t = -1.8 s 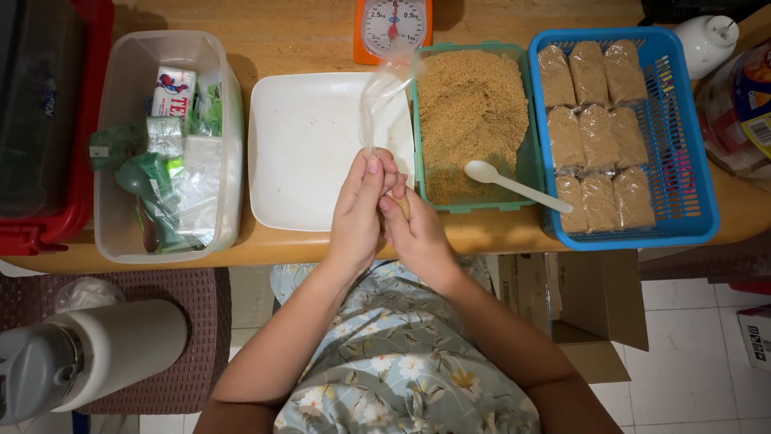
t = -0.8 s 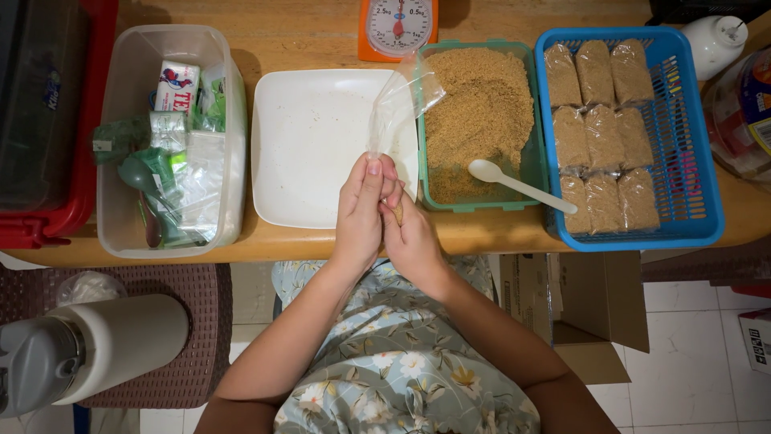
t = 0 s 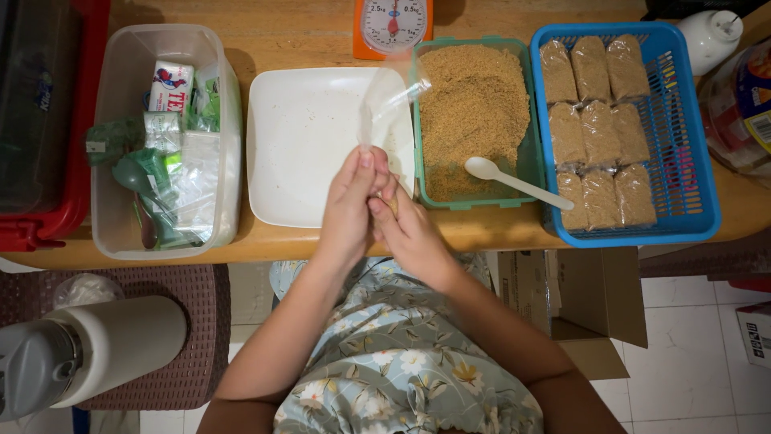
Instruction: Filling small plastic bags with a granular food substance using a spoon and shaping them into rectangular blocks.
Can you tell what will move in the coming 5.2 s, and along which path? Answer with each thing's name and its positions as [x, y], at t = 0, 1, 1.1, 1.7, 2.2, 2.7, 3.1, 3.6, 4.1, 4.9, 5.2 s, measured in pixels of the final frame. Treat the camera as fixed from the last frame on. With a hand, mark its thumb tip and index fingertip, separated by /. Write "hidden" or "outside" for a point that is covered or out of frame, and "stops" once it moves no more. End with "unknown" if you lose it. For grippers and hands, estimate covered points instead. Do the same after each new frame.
small plastic bag filled with brown granules: [389, 203] [365, 204] [369, 219] [412, 237] [376, 191] [390, 197] [398, 203] [394, 197] [379, 193] [365, 192] [360, 192]
left hand: [366, 154]/[386, 170] [348, 147]/[374, 157] [378, 162]/[400, 177] [413, 180]/[430, 189] [359, 146]/[381, 150] [372, 151]/[396, 160] [386, 161]/[407, 164] [384, 158]/[404, 160] [365, 145]/[386, 147] [389, 219]/[397, 220] [352, 191]/[364, 195]
right hand: [377, 196]/[371, 199] [356, 241]/[373, 189] [397, 211]/[385, 157] [426, 150]/[397, 162] [386, 203]/[379, 177] [401, 191]/[401, 211] [406, 179]/[396, 200] [381, 196]/[388, 214] [365, 212]/[370, 221] [370, 221]/[372, 167] [424, 199]/[431, 198]

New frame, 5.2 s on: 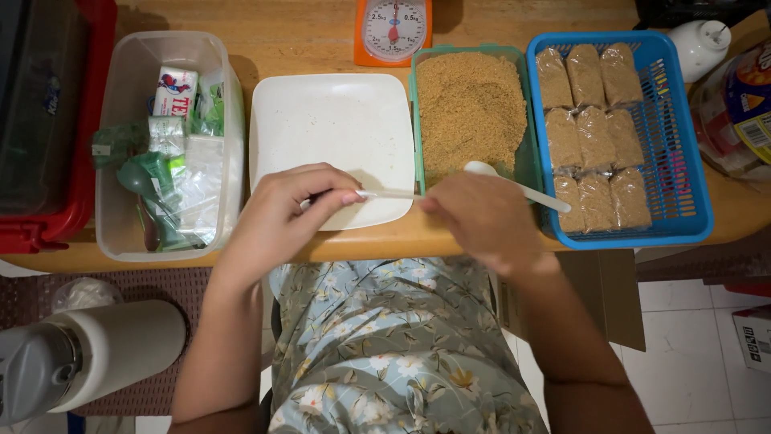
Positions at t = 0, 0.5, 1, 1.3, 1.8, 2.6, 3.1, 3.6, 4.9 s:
small plastic bag filled with brown granules: [361, 195] [440, 172] [374, 194] [392, 199] [381, 183] [389, 172] [403, 204] [395, 219] [389, 207]
left hand: [354, 194]/[366, 198] [426, 148]/[434, 140] [352, 175]/[384, 162] [352, 174]/[396, 177] [400, 193]/[397, 172] [405, 193]/[404, 171] [391, 192]/[419, 188] [416, 179]/[425, 148] [408, 210]/[376, 136]
right hand: [425, 202]/[432, 202] [382, 204]/[380, 207] [416, 149]/[404, 184] [422, 143]/[414, 177] [402, 167]/[396, 157] [412, 166]/[420, 143] [419, 172]/[436, 138] [406, 190]/[403, 189] [376, 179]/[376, 176]

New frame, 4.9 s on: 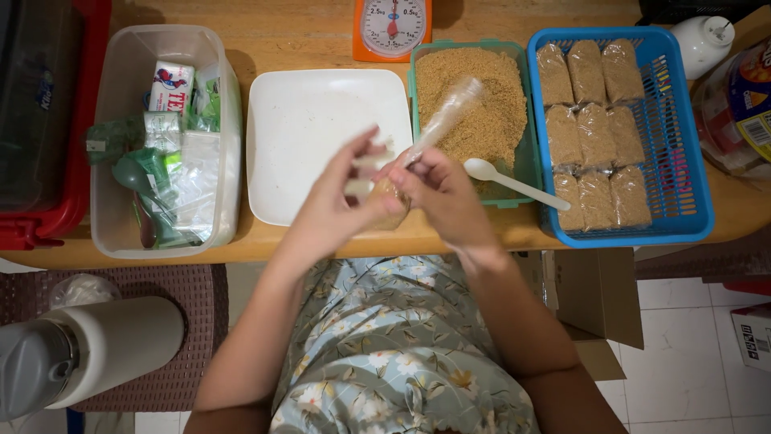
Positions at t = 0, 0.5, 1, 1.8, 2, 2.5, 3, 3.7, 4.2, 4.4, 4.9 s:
small plastic bag filled with brown granules: [388, 203] [390, 215] [372, 184] [388, 182] [381, 180] [392, 181] [398, 200] [371, 177] [389, 181] [384, 178] [487, 181]
left hand: [407, 206]/[375, 131] [405, 225]/[395, 208] [389, 182]/[381, 180] [381, 180]/[374, 153] [374, 179]/[370, 182] [393, 200]/[382, 209] [395, 222]/[382, 223] [349, 165]/[362, 173] [382, 186]/[390, 177] [372, 176]/[383, 162] [411, 189]/[384, 135]
right hand: [374, 174]/[375, 171] [400, 164]/[401, 176] [374, 210]/[377, 188] [389, 198]/[396, 208] [390, 203]/[398, 212] [402, 173]/[408, 185] [391, 173]/[400, 185] [378, 200]/[391, 211] [387, 198]/[377, 157] [383, 194]/[371, 172] [464, 177]/[477, 157]

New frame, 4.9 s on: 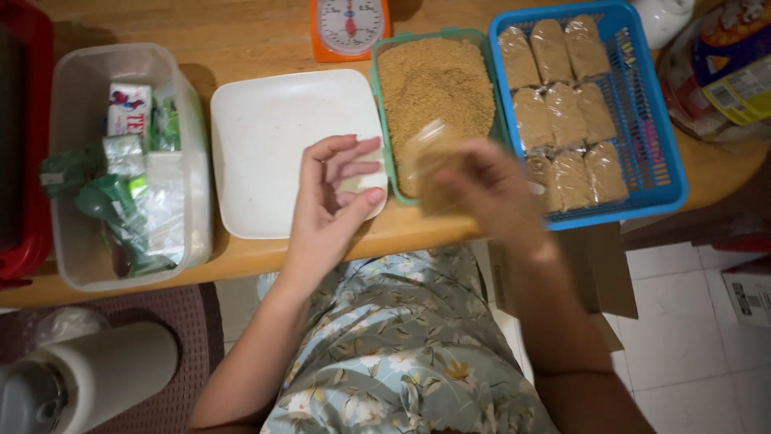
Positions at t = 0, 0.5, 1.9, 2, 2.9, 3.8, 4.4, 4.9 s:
small plastic bag filled with brown granules: [443, 181] [612, 101] [586, 123] stops
empty clear plastic bag: hidden hidden hidden hidden [309, 209] [308, 199] [430, 129] [423, 161]
left hand: [382, 191]/[349, 139] [343, 171]/[336, 144] [172, 173]/[182, 169] [140, 179]/[89, 137] [267, 198]/[289, 221] [270, 174]/[290, 191] [250, 223]/[287, 264] unknown
right hand: [436, 172]/[448, 151] [608, 95]/[612, 92] [562, 113]/[591, 80] [595, 102]/[617, 65] [303, 267]/[299, 137] [334, 202]/[324, 172] [495, 98]/[497, 100] [495, 126]/[476, 136]

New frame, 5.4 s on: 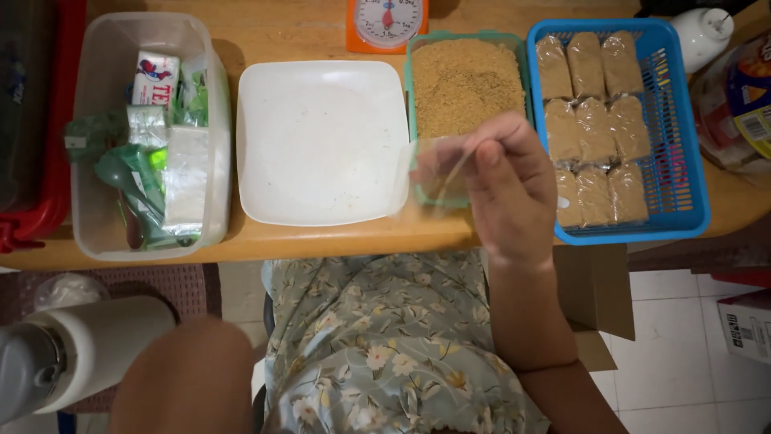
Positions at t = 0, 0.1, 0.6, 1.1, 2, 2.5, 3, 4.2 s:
empty clear plastic bag: [431, 171] [426, 183] [405, 184] [368, 178] [374, 178] [393, 161] [384, 129] [387, 160]
left hand: outside/[740, 185] [599, 353]/[571, 191] [349, 210]/[354, 199] [320, 175]/[322, 179] [326, 181]/[334, 175] [294, 155]/[308, 161] [224, 108]/[242, 94] [402, 150]/[386, 145]
right hand: [487, 149]/[463, 151] [483, 158]/[460, 158] [463, 150]/[456, 143] [429, 164]/[426, 151] [451, 150]/[445, 152] [468, 143]/[473, 151] [485, 130]/[485, 136] [401, 157]/[400, 144]

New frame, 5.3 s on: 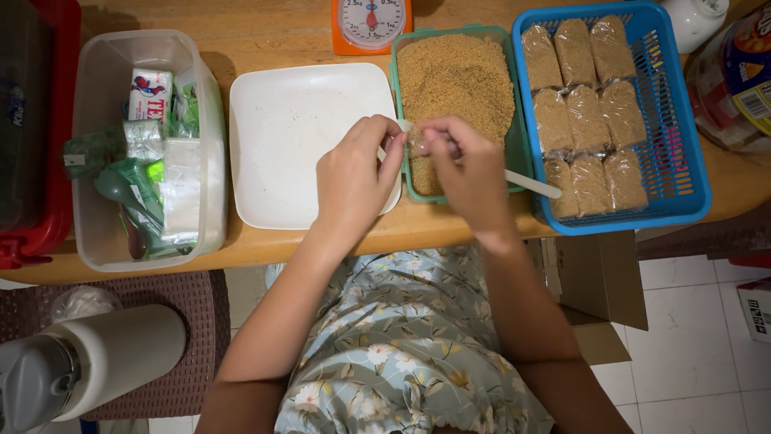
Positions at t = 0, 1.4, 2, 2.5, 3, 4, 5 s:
empty clear plastic bag: [410, 139] [407, 132] [402, 131] [404, 132] [404, 132] [413, 139] [429, 141]
white plastic spoon: [513, 177] [513, 156] [492, 156] [464, 173] [459, 164] [478, 159] [489, 150]
left hand: [401, 134]/[397, 138] [401, 130]/[399, 132] [396, 131]/[394, 133] [399, 130]/[397, 135] [399, 130]/[396, 134] [410, 132]/[409, 138] [432, 136]/[431, 137]
right hand: [433, 134]/[422, 129] [520, 163]/[524, 158] [500, 166]/[485, 158] [468, 176]/[455, 175] [467, 165]/[457, 165] [480, 165]/[468, 158] [499, 158]/[492, 150]

